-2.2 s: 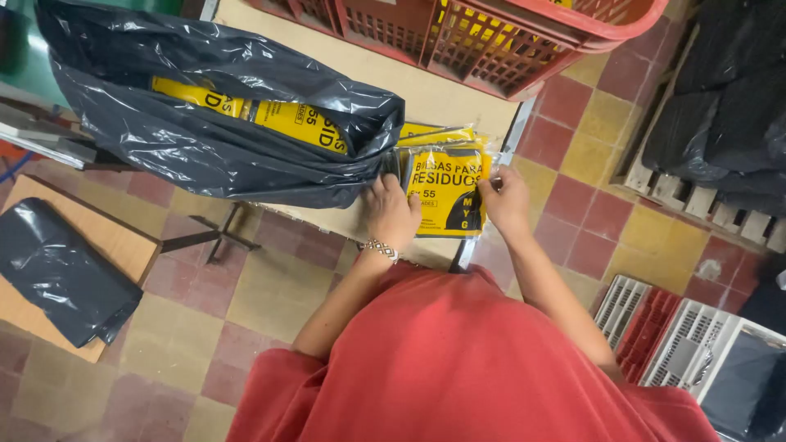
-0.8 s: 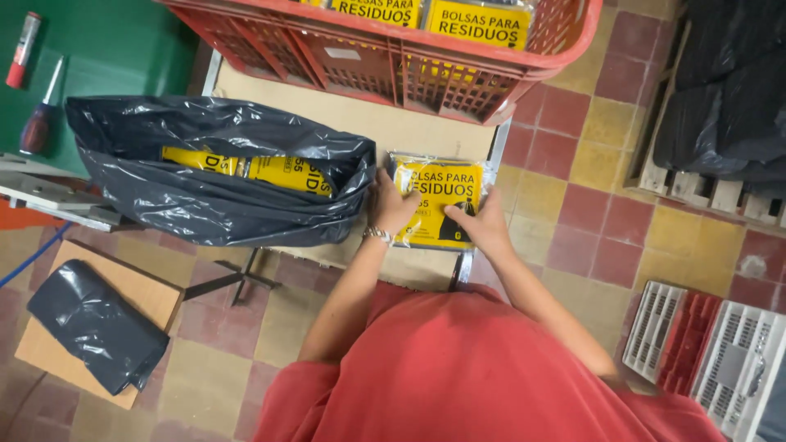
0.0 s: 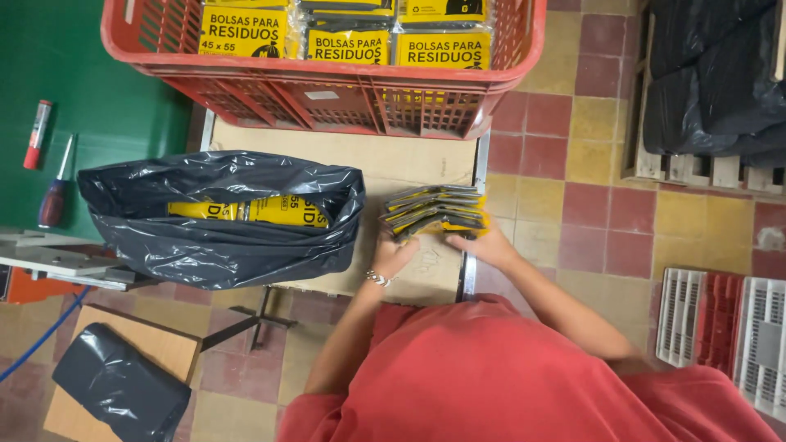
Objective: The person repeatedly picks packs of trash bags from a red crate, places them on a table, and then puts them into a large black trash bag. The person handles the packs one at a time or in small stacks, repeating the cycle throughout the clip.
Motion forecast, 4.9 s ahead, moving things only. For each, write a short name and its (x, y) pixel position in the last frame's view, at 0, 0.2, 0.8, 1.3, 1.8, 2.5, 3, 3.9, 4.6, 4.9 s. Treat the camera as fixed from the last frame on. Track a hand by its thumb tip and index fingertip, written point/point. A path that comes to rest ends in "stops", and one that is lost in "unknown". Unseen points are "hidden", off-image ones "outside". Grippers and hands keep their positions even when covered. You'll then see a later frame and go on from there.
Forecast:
stack of yellow trash bag packs: (434, 214) (428, 207) (417, 222) (419, 215) stops
small bunch of yellow trash bag packs: hidden outside outside outside outside outside outside (476, 138) (511, 263) (503, 278)
left hand: (417, 232)/(410, 224) (409, 222)/(378, 201) outside (379, 26)/outside outside outside outside (568, 237)/(600, 209) (466, 284)/(455, 279) (456, 299)/(453, 280)
right hand: (448, 240)/(449, 210) (440, 221)/(444, 204) (433, 228)/(455, 212) (492, 232)/(506, 215) (497, 218)/(498, 212) (470, 187)/(459, 179) (471, 165)/(453, 161) (532, 152)/(505, 153) (537, 278)/(527, 251) (537, 296)/(526, 258)

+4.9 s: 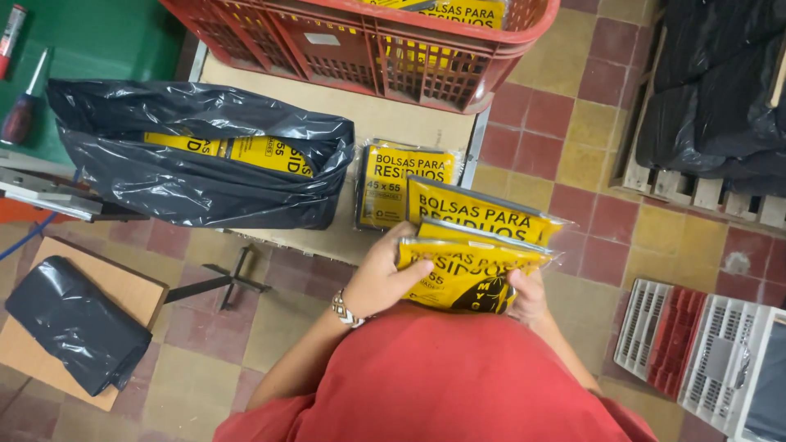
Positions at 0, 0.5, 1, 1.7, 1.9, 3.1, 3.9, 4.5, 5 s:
stack of yellow trash bag packs: (400, 182) (400, 182) (400, 182) (400, 182) (400, 182) (400, 181) (413, 182) (430, 187) (315, 191)
small bunch of yellow trash bag packs: (476, 249) (452, 251) (427, 281) (413, 265) (419, 261) hidden hidden hidden hidden
left hand: (427, 262)/(427, 243) (407, 252)/(387, 246) (394, 288)/(384, 262) (375, 267)/(374, 239) (379, 257)/(379, 240) (394, 234)/(385, 236) (449, 130)/(407, 126) (459, 176)/(421, 146) (264, 190)/(228, 177)
right hand: (506, 267)/(501, 229) (507, 270)/(494, 243) (448, 301)/(455, 265) (437, 286)/(455, 245) (439, 280)/(444, 260) (391, 165)/(403, 130) (411, 208)/(396, 222) (435, 191)/(423, 195) (358, 187)/(349, 167)

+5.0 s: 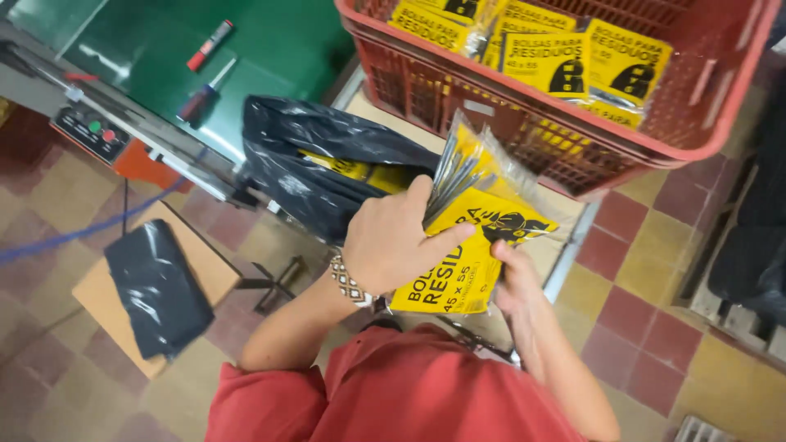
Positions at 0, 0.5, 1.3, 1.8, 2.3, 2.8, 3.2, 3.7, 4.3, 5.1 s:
stack of yellow trash bag packs: (469, 239) (393, 224) (346, 167) (325, 155) (323, 146) (324, 137) stops
large black trash bag: (329, 166) (366, 178) (383, 187) (378, 165) (380, 146) (361, 157) (333, 157) (324, 150) stops
single yellow trash bag pack: (547, 64) (547, 64) (547, 64) (547, 64) (547, 64) (547, 64) (547, 64) (535, 67) (509, 51) (517, 35)
left hand: (471, 232)/(425, 210) (327, 140)/(342, 141) (291, 135)/(260, 89) (253, 132)/(221, 130) (253, 134)/(244, 164) (259, 123)/(249, 161) (295, 112)/(249, 130) (575, 66)/(567, 50) (551, 49)/(574, 15) (600, 123)/(615, 101)
right hand: (488, 244)/(479, 223) (411, 215)/(405, 220) (345, 158)/(373, 163) (326, 133)/(359, 151) (323, 132)/(354, 145) (313, 184)/(371, 156) (416, 219)/(418, 201) (495, 260)/(491, 257) (471, 276)/(473, 270) (502, 259)/(498, 260)

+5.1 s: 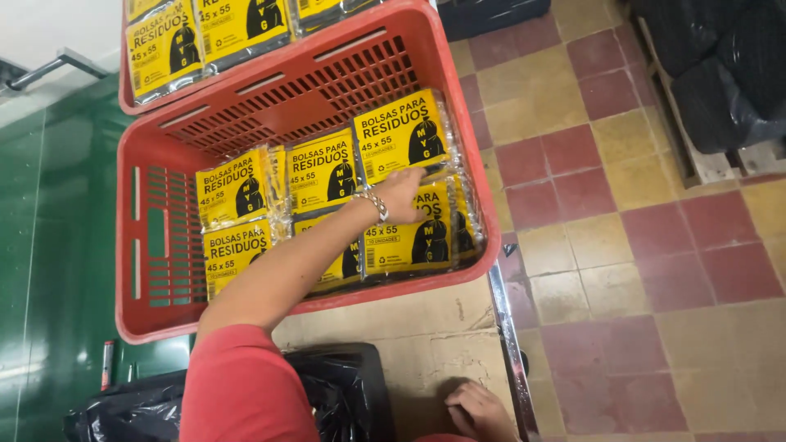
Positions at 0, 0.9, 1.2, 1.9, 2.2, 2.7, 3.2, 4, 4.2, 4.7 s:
stack of yellow trash bag packs: (411, 230) (404, 232) (398, 223) outside (477, 407) (469, 409) (477, 401) (478, 410) (478, 426) (492, 429)
left hand: (426, 220)/(426, 183) (424, 228)/(419, 183) (392, 219)/(401, 191) outside/(485, 402) (493, 400)/(485, 352) (424, 439)/(397, 403) (453, 437)/(439, 415) (431, 428)/(421, 410) outside/(422, 430) (451, 440)/(446, 435)
right hand: (450, 404)/(448, 406) (449, 409)/(449, 411) (451, 406)/(450, 408) outside/(499, 396) (488, 424)/(497, 387) (519, 429)/(530, 406) (523, 412)/(537, 409) (515, 437)/(522, 439) outside/(518, 428) outside

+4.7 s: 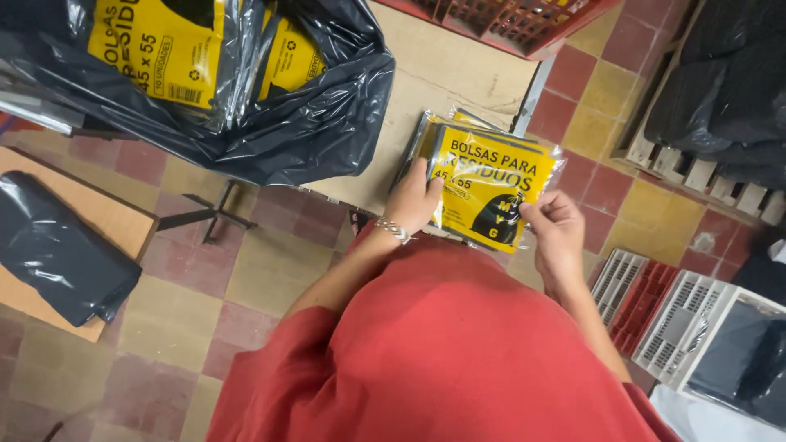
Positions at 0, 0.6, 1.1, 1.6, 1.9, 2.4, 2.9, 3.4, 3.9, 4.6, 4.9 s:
stack of yellow trash bag packs: (485, 184) (472, 187) (484, 198) (472, 186) (473, 199) (452, 187) (454, 181) (467, 190) (476, 184) (434, 161) (431, 162)
left hand: (443, 179)/(433, 178) (445, 191)/(436, 178) (455, 204)/(452, 197) (446, 183)/(426, 158) (449, 203)/(437, 179) (428, 181)/(410, 159) (450, 180)/(426, 149) (460, 179)/(428, 150) (472, 183)/(454, 163) outside outside
right hand: (519, 203)/(529, 206) (503, 211)/(512, 212) (527, 222)/(536, 217) (500, 206)/(504, 204) (507, 225)/(516, 223) (490, 207)/(495, 207) (507, 194)/(509, 195) (506, 189)/(520, 183) (496, 181)/(505, 182) (471, 170)/(488, 146) (506, 167)/(540, 144)

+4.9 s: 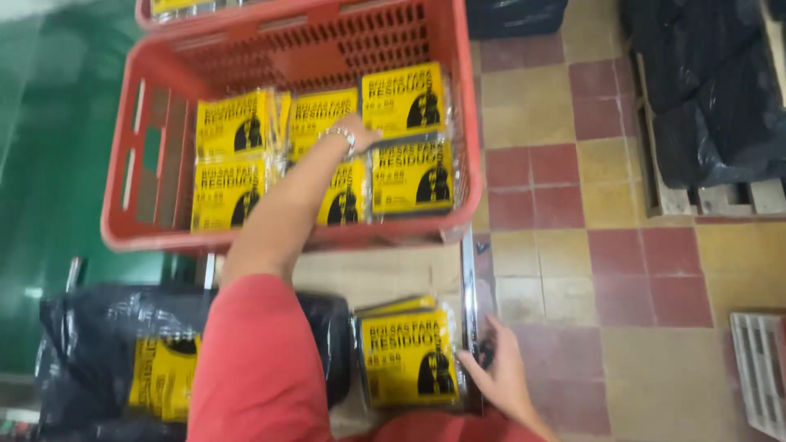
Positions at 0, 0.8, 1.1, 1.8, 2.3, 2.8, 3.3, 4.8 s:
small bunch of yellow trash bag packs: (403, 102) (394, 38) (452, 241) (473, 368) (446, 339) (391, 382) (402, 354) hidden
left hand: (384, 136)/(360, 123) (371, 71)/(362, 46) (409, 274)/(386, 280) outside/(427, 427) (372, 364)/(380, 354) (370, 368)/(372, 356) (361, 358)/(346, 341) (429, 389)/(407, 345)
right hand: (460, 354)/(489, 315) (478, 321)/(483, 289) (479, 292)/(526, 212) (504, 336)/(486, 317) (513, 325)/(500, 321) (421, 378)/(419, 386) (453, 340)/(452, 338) (412, 400)/(408, 401)

